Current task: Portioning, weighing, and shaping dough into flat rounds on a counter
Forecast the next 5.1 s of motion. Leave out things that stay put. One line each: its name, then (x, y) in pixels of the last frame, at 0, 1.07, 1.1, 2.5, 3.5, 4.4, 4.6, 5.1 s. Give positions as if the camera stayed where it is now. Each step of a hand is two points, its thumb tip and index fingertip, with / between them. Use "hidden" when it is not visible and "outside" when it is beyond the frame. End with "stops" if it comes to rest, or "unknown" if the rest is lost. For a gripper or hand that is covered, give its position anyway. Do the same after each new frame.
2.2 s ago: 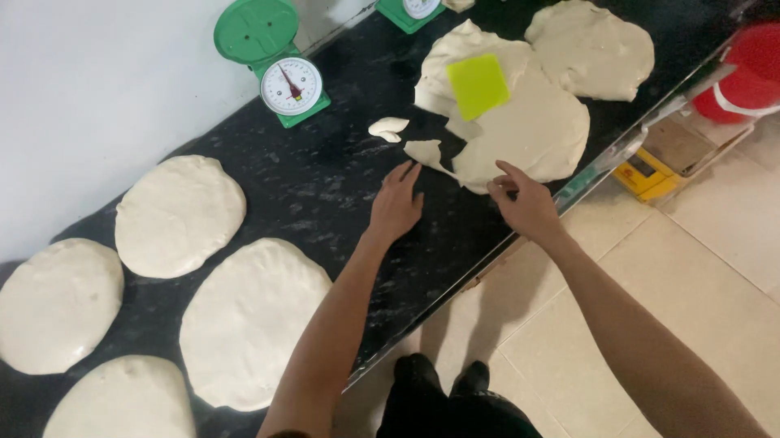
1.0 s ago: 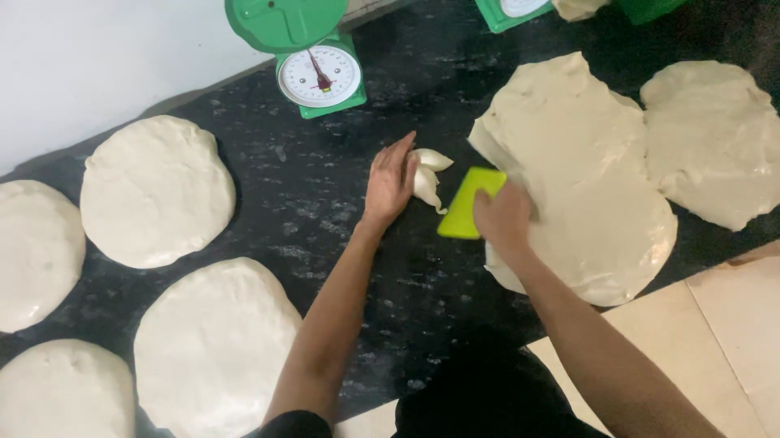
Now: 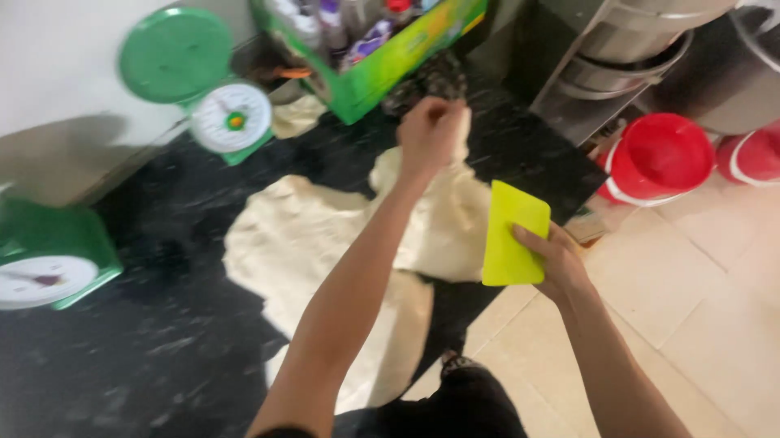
lime green dough scraper: (516, 235) (257, 345) (256, 345) (338, 297) (327, 329) (198, 367) (348, 325) (280, 370)
large smooth dough portion: (378, 341) (378, 341) (378, 341) (384, 352) (356, 387) (268, 430) (272, 412) (236, 413)
small dough lump: (458, 131) (491, 165) stops
left hand: (463, 105)/(454, 109) (291, 387)/(272, 370) (299, 388)/(279, 371) (364, 367)/(331, 346) (347, 388)/(311, 380) outside (168, 433)/(161, 411) outside
right hand: (508, 226)/(510, 220) (284, 324)/(291, 310) (283, 325)/(291, 311) (351, 300)/(351, 283) (336, 347)/(343, 324) (210, 380)/(224, 357) (335, 327)/(355, 301) (266, 393)/(277, 385)

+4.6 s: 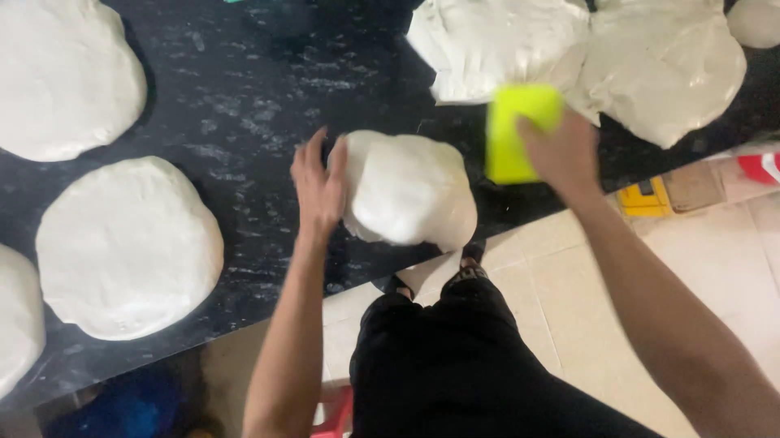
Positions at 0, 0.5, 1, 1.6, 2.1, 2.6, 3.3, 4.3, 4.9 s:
lime green dough scraper: (522, 134) (421, 158) (401, 137) (496, 151) stops
large smooth dough portion: (406, 189) (357, 182) (344, 189) (323, 203) (324, 220) (319, 191) (342, 175) outside outside
left hand: (345, 142)/(325, 131) (308, 169)/(300, 168) (306, 137)/(296, 120) (264, 159)/(270, 143) (246, 176)/(233, 144) (241, 182)/(249, 149) (295, 112)/(311, 117) outside outside
right hand: (515, 127)/(542, 111) (403, 170)/(411, 171) (399, 160)/(404, 151) (376, 166)/(388, 137) (321, 147)/(343, 162) (303, 147)/(314, 132) (318, 122)/(311, 111) outside outside

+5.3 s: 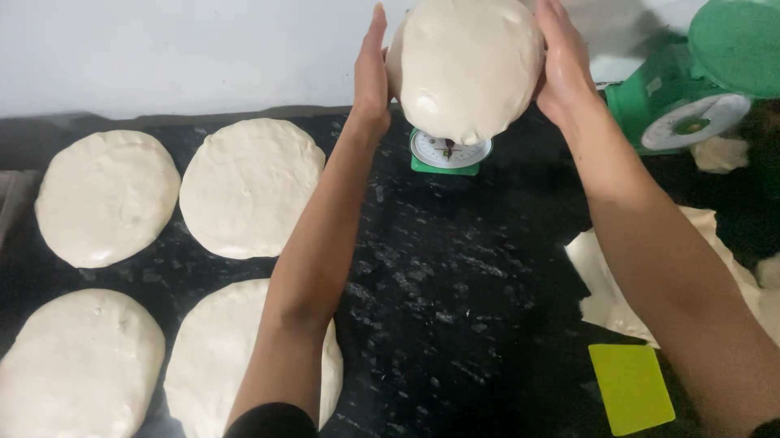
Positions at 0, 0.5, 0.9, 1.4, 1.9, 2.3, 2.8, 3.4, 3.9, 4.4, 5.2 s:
lime green dough scraper: (630, 387) (619, 379) (638, 408) outside outside outside (721, 365) (675, 362) (630, 345) (554, 294) (717, 269)
small dough lump: hidden outside outside outside outside outside hidden hidden (547, 321) (537, 315) (442, 313)
left hand: (375, 24)/(395, 16) (442, 232)/(440, 218) (583, 326)/(581, 309) outside outside outside (511, 117)/(474, 89) (525, 185)/(505, 136) (547, 375)/(554, 301) (545, 337)/(546, 297) (395, 122)/(354, 118)
right hand: outside (614, 377)/(666, 365) (647, 411)/(676, 413) outside outside outside (729, 365)/(740, 376) (681, 361)/(691, 364) (623, 343)/(651, 345) (559, 314)/(575, 300) (613, 162)/(623, 139)

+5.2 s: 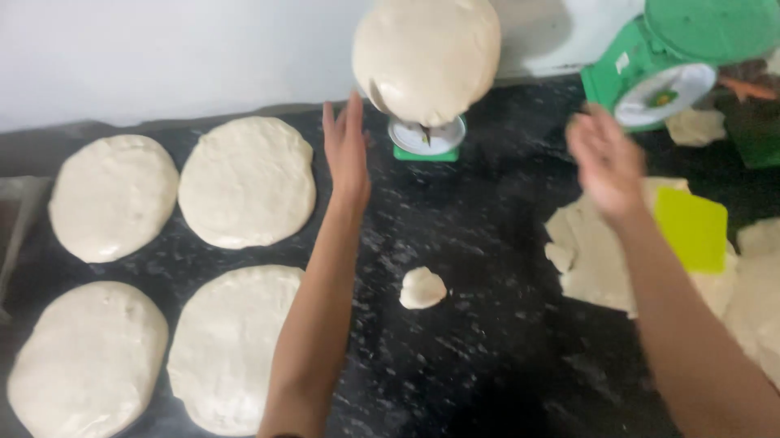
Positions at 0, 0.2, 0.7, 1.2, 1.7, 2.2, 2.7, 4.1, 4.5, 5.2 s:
large smooth dough portion: (427, 56) (427, 50) (526, 54) (666, 48) (419, 298) (427, 303) (425, 296) (387, 176) (386, 175) (392, 169)
green dial kitchen scale: (427, 134) (427, 134) (427, 134) (427, 134) (427, 134) (538, 108) (567, 98) stops
left hand: (354, 97)/(325, 101) (346, 17)/(379, 21) (509, 11)/outside (653, 59)/outside (378, 299)/(315, 279) (390, 278)/(365, 261) (368, 269)/(362, 257) (332, 153)/(327, 153) (377, 139)/(369, 114) (359, 117)/(359, 98)
right hand: (575, 130)/(586, 108) (497, 37)/(490, 33) (570, 8)/(571, 4) (756, 18)/outside (466, 262)/(474, 233) (585, 101)/(590, 99) (475, 235)/(479, 220) (407, 153)/(422, 143) (367, 163)/(369, 117) (361, 144)/(358, 109)

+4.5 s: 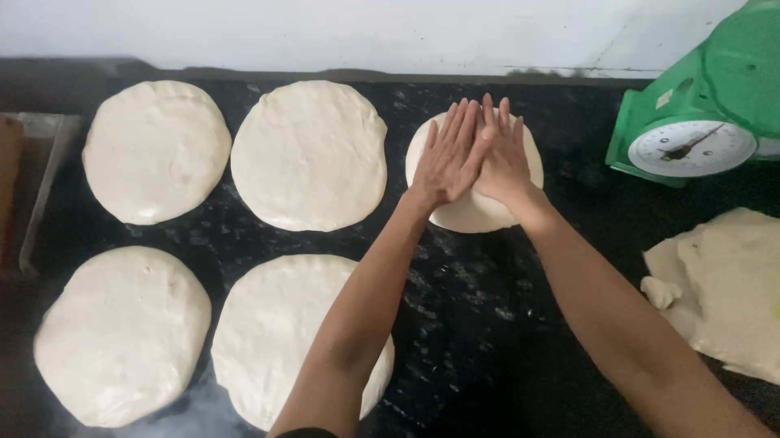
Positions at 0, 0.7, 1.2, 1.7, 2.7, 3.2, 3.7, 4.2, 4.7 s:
left hand: (495, 138)/(482, 103) (472, 106)/(466, 80) (469, 104)/(462, 70) (494, 88)/(491, 66) (519, 221)/(503, 180) (470, 167)/(444, 134) (462, 124)/(454, 95) (447, 120)/(436, 93) (468, 112)/(465, 85)
right hand: (463, 159)/(476, 105) (455, 134)/(456, 92) (478, 94)/(477, 55) (502, 101)/(502, 79) (516, 168)/(524, 137) (484, 137)/(491, 104) (468, 114)/(472, 86) (438, 121)/(433, 89) (493, 90)/(489, 71)

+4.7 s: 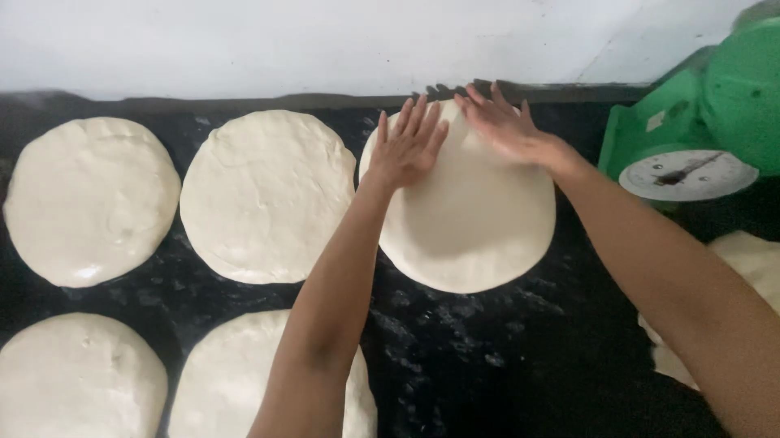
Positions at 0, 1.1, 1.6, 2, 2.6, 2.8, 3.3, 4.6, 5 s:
lime green dough scraper: outside outside outside outside outside outside outside (727, 262) outside
large ragged dough portion: (737, 274) (737, 274) (737, 274) (737, 274) (737, 274) (737, 274) (721, 304) (680, 335) (684, 359)
tiny dough scrap: (649, 324) (649, 324) (649, 324) (651, 326) outside hidden hidden outside outside
left hand: (437, 132)/(433, 100) (455, 309)/(458, 266) (561, 368)/(560, 334) (661, 330)/(651, 313) outside outside (779, 266)/(736, 235) (762, 311)/(694, 292) outside/(751, 280)
right hand: (463, 110)/(458, 85) (501, 256)/(515, 214) outside outside outside outside outside (743, 288)/(738, 292) outside

